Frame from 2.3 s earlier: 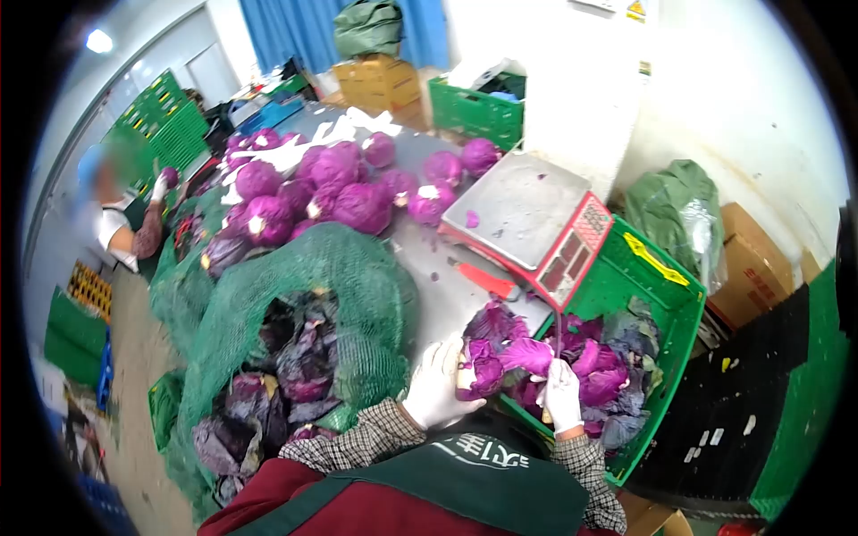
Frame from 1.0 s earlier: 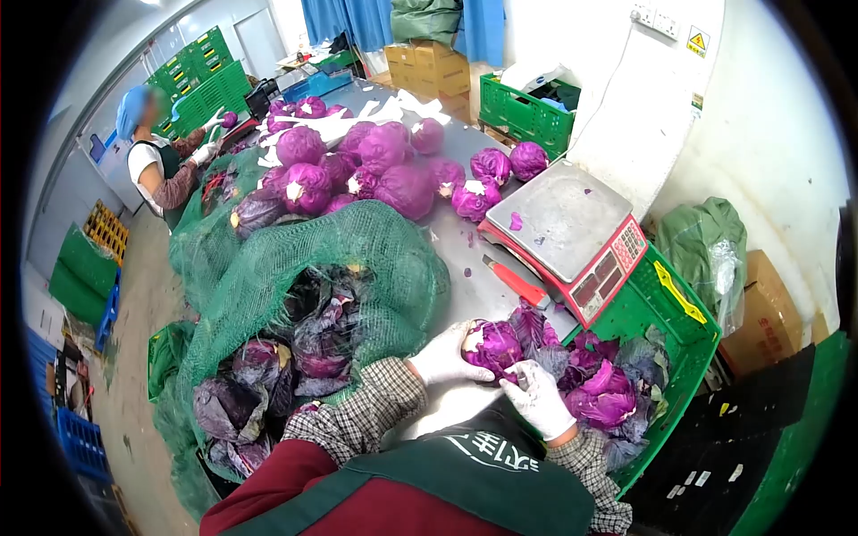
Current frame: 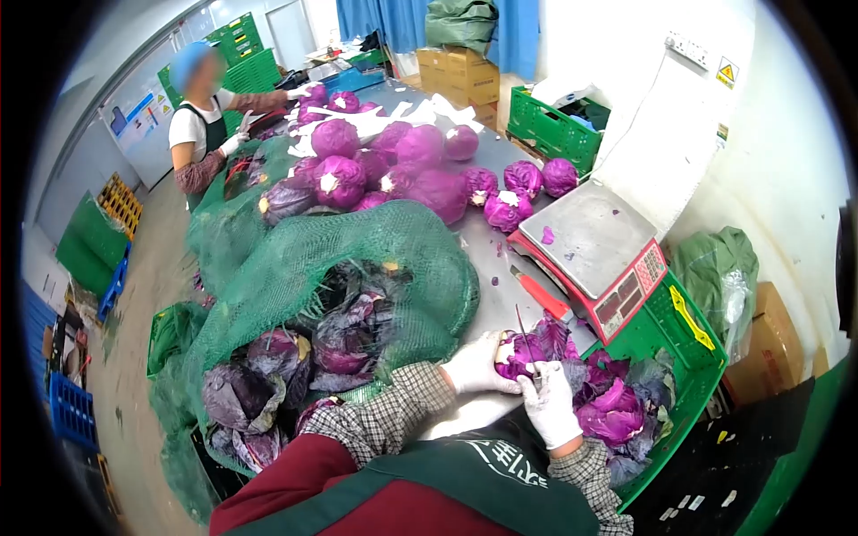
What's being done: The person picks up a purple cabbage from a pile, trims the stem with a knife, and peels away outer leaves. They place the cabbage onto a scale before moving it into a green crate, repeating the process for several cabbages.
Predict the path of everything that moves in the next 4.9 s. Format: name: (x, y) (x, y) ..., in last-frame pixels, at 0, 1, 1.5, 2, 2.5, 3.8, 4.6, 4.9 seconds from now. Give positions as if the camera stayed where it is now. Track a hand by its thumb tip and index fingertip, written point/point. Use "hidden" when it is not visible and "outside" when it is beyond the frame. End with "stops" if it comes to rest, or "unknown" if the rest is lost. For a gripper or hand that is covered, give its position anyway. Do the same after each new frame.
purple cabbage: (516, 358) (517, 360) (516, 369) (530, 382) (507, 358) (536, 384) (548, 388) (509, 392)
curved trimming knife: (528, 351) (638, 385) (550, 382) (555, 380) (646, 419) (557, 374) (594, 362) (569, 370)
left hand: (520, 387)/(511, 333) (513, 384)/(510, 335) (516, 385)/(510, 335) (523, 410)/(531, 355) (473, 336)/(509, 340) (526, 420)/(541, 343) (545, 415)/(550, 348) (521, 395)/(494, 355)
right hand: (523, 380)/(533, 367) (618, 387)/(634, 380) (529, 390)/(542, 380) (542, 390)/(555, 370) (628, 428)/(645, 420) (551, 398)/(558, 375) (586, 375)/(587, 365) (554, 408)/(566, 388)

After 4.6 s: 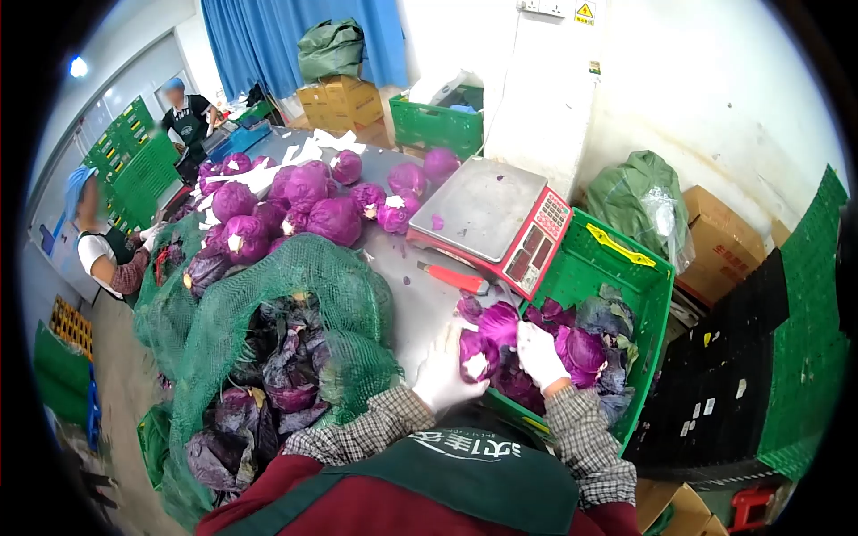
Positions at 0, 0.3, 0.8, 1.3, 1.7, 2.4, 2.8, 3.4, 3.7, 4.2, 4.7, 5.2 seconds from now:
purple cabbage: (477, 356) (443, 373) (464, 363) (467, 369) (444, 354) (446, 354) (452, 351) (474, 356) (472, 357) (433, 346) (448, 344) (434, 337)
curved trimming knife: (520, 319) (494, 333) (496, 356) (562, 293) (459, 350) (486, 349) (469, 337) (491, 337) (483, 337) (545, 329) (501, 338) (481, 347)
left hand: (486, 382)/(464, 319) (450, 370)/(420, 345) (468, 394)/(439, 323) (470, 398)/(441, 325) (443, 344)/(439, 337) (414, 335)/(457, 343) (464, 384)/(428, 322) (480, 386)/(453, 331) (477, 391)/(453, 333) (411, 345)/(433, 329) (447, 384)/(416, 322) (435, 348)/(426, 306)
right hand: (517, 333)/(515, 324) (496, 374)/(498, 351) (482, 378)/(489, 353) (540, 314)/(538, 313) (463, 367)/(467, 355) (475, 366)/(483, 331) (463, 359)/(466, 332) (494, 352)/(491, 343) (479, 354)/(485, 335) (529, 351)/(529, 345) (473, 371)/(486, 338) (466, 357)/(473, 326)

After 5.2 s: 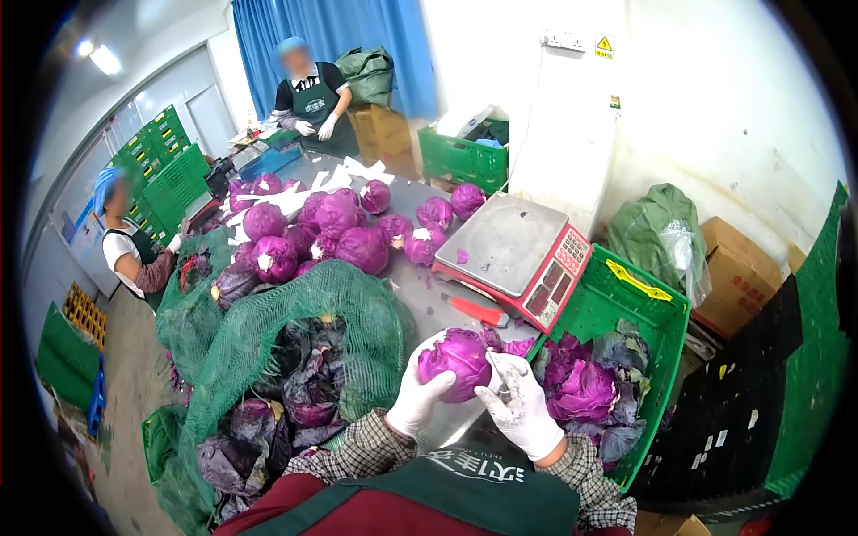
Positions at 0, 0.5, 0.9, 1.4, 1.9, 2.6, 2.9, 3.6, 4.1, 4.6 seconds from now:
curved trimming knife: (497, 375) (598, 339) (490, 367) (489, 363) (488, 362) (519, 349) (507, 358) (489, 381) (481, 375) (482, 378)
left hand: (455, 375)/(448, 335) (435, 363)/(464, 356) (454, 374)/(446, 336) (472, 380)/(427, 333) (469, 376)/(429, 331) (453, 373)/(456, 334) (461, 387)/(447, 336) (472, 392)/(440, 341) (475, 395)/(436, 339) (478, 399)/(444, 339)
right hand: (483, 384)/(492, 355) (557, 356)/(562, 353) (487, 392)/(496, 367) (489, 381)/(493, 361) (486, 383)/(485, 373) (500, 381)/(510, 366) (499, 385)/(502, 377) (494, 399)/(507, 362) (490, 402)/(507, 360) (498, 403)/(512, 361)

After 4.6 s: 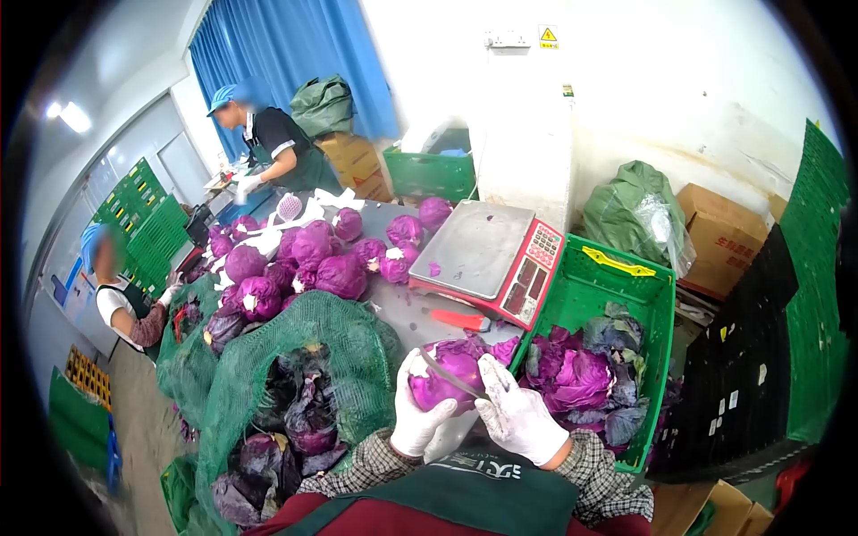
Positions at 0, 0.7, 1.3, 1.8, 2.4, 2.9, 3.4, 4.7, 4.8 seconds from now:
purple cabbage: (446, 377) (458, 398) (465, 391) (470, 384) (487, 383) (488, 380) (495, 381) (460, 399) (461, 399)
curved trimming knife: (459, 382) (472, 368) (496, 377) (486, 375) (496, 384) (499, 379) (506, 370) (554, 351) (519, 360)
left hand: (458, 403)/(419, 350) (466, 425)/(427, 371) (466, 422)/(445, 360) (479, 417)/(445, 359) (495, 409)/(465, 359) (496, 405)/(466, 356) (499, 401)/(474, 349) (465, 405)/(449, 381) (468, 405)/(449, 379)
right hand: (479, 404)/(485, 362) (481, 392)/(478, 377) (500, 392)/(497, 374) (489, 390)/(492, 370) (498, 400)/(511, 374) (505, 395)/(511, 376) (509, 376)/(508, 375) (543, 360)/(561, 344) (504, 380)/(521, 350)

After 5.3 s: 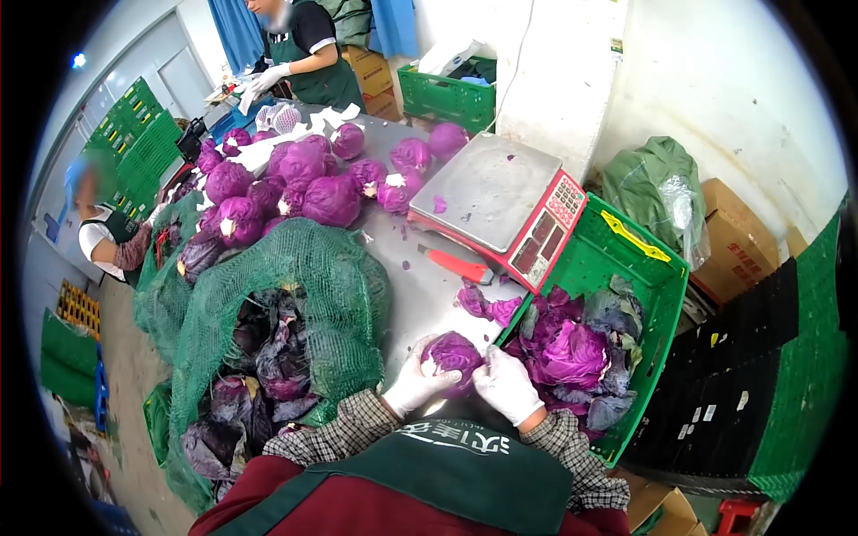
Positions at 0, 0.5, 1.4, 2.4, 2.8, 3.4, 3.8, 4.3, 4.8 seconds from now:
purple cabbage: (450, 363) (454, 363) (451, 362) (454, 345) (460, 355) (488, 174) (465, 184) stops
curved trimming knife: (488, 359) (489, 358) (444, 334) (474, 319) (506, 301) (535, 326) (517, 335) (534, 330) (597, 352)
loose purple leaf scraps: (488, 306) (488, 306) (488, 306) (488, 306) (488, 306) (488, 306) (488, 306) (490, 302) (563, 331)
left hand: (455, 375)/(440, 337) (454, 375)/(455, 337) (461, 367)/(466, 336) (461, 360)/(449, 322) (461, 360)/(457, 327) (507, 203)/(467, 162) (456, 188)/(432, 165) (506, 342)/(510, 319) (549, 358)/(562, 326)
right hand: (482, 368)/(486, 354) (485, 377)/(490, 353) (480, 357)/(476, 343) (469, 345)/(467, 335) (485, 329)/(483, 336) (508, 354)/(510, 341) (499, 369)/(498, 370) (511, 363)/(510, 364) (564, 370)/(564, 363)

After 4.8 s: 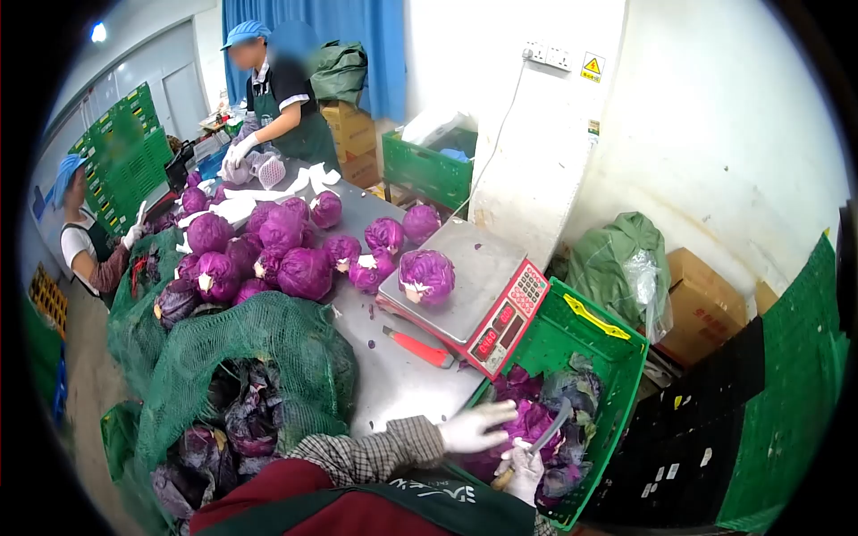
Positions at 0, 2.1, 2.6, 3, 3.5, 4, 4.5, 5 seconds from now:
purple cabbage: (426, 277) hidden hidden hidden (369, 167) stops
curved trimming knife: (548, 433) hidden hidden hidden (435, 371) stops
purple cabbage: (342, 252) (342, 252) (342, 252) (342, 252) (345, 255) (344, 200) (406, 191) (398, 194)

